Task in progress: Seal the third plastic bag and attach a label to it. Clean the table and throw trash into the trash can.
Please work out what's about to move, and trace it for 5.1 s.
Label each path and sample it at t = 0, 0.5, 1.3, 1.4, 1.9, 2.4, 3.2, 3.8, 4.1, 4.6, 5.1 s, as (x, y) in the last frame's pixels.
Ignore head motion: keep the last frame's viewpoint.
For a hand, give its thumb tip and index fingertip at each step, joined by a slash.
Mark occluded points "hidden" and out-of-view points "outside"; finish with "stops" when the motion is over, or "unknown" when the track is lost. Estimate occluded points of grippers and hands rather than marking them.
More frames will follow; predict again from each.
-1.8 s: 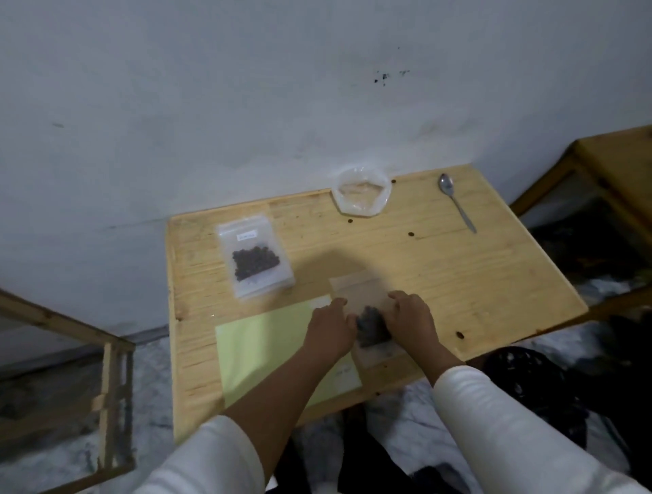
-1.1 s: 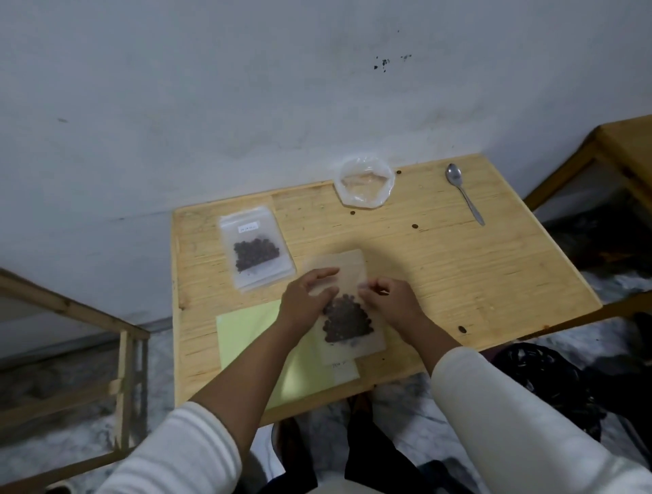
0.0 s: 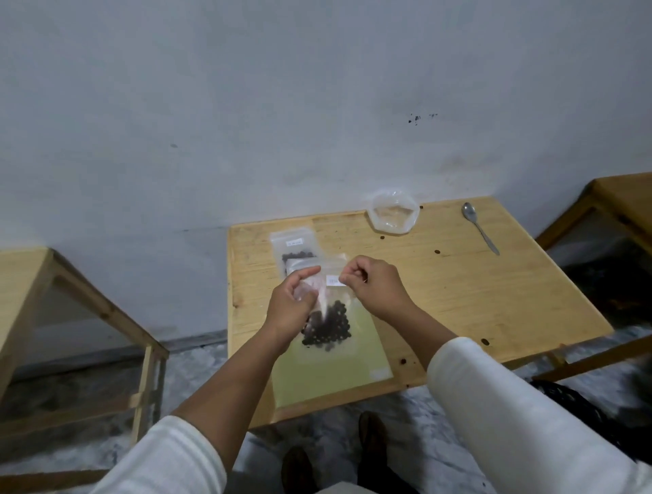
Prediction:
clear zip bag of coffee beans: (326, 314) (315, 290) (308, 246) (304, 242) (297, 247) (299, 260) stops
small white label sticker: (334, 280) (313, 253) (300, 218) (298, 213) (294, 225) (296, 242) stops
left hand: (312, 289)/(321, 267) (308, 254)/(307, 243) (288, 216)/(294, 204) (283, 210)/(289, 199) (288, 235)/(278, 229) (294, 253)/(278, 246) (288, 249)/(280, 239) (362, 321)/(361, 304) (365, 347)/(354, 334) (399, 338)/(385, 320) (432, 331)/(413, 316)
right hand: (341, 276)/(343, 279) (319, 251)/(318, 246) (317, 221)/(315, 205) (315, 228)/(313, 202) (308, 235)/(311, 221) (310, 250)/(310, 240) (325, 242)/(324, 235) (394, 335)/(397, 327) (401, 367)/(400, 364) (455, 343)/(446, 339) (481, 340)/(482, 337)

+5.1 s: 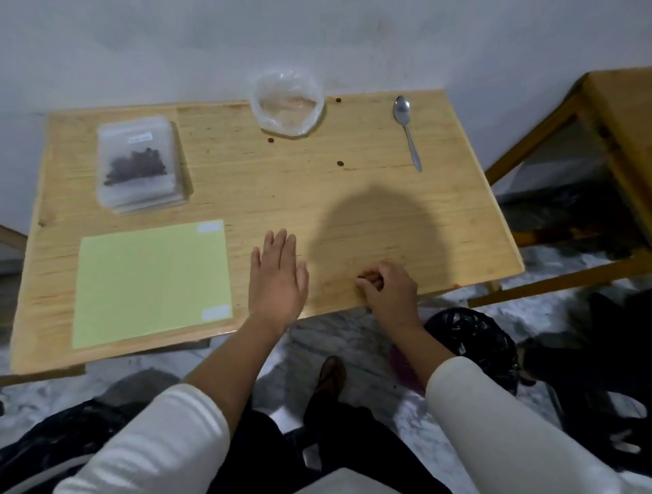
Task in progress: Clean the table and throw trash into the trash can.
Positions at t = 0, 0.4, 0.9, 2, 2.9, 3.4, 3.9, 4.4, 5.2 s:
left hand: (301, 264)/(289, 244) (302, 263)/(289, 242) (313, 222)/(297, 201) (291, 180)/(273, 161) (249, 164)/(230, 147) (249, 163)/(230, 147) (252, 162)/(231, 147) (327, 154)/(304, 140) (329, 155)/(306, 140)
right hand: (360, 276)/(365, 273) (367, 257)/(366, 263) (360, 197)/(357, 198) (339, 164)/(342, 164) (273, 140)/(263, 145) (267, 139)/(268, 137) (299, 133)/(296, 130) (346, 100)/(344, 98) (342, 94)/(341, 103)

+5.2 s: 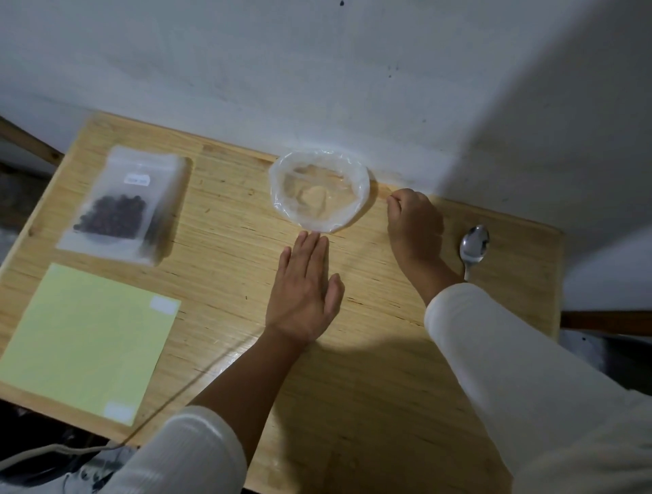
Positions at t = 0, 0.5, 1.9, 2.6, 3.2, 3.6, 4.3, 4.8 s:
open plastic bag with rolled rim: (319, 189) (319, 189) (319, 189) (319, 189) (319, 189) (319, 189) (329, 189) (435, 301)
left hand: (335, 274)/(321, 238) (335, 273)/(322, 234) outside outside/(476, 425) (239, 296)/(246, 250) (255, 275)/(262, 238) (267, 268)/(270, 228) (321, 329)/(341, 282)
right hand: (399, 193)/(397, 197) (407, 220)/(403, 224) outside outside (330, 315)/(351, 289) (324, 251)/(340, 223) (333, 228)/(342, 218) (400, 341)/(419, 336)

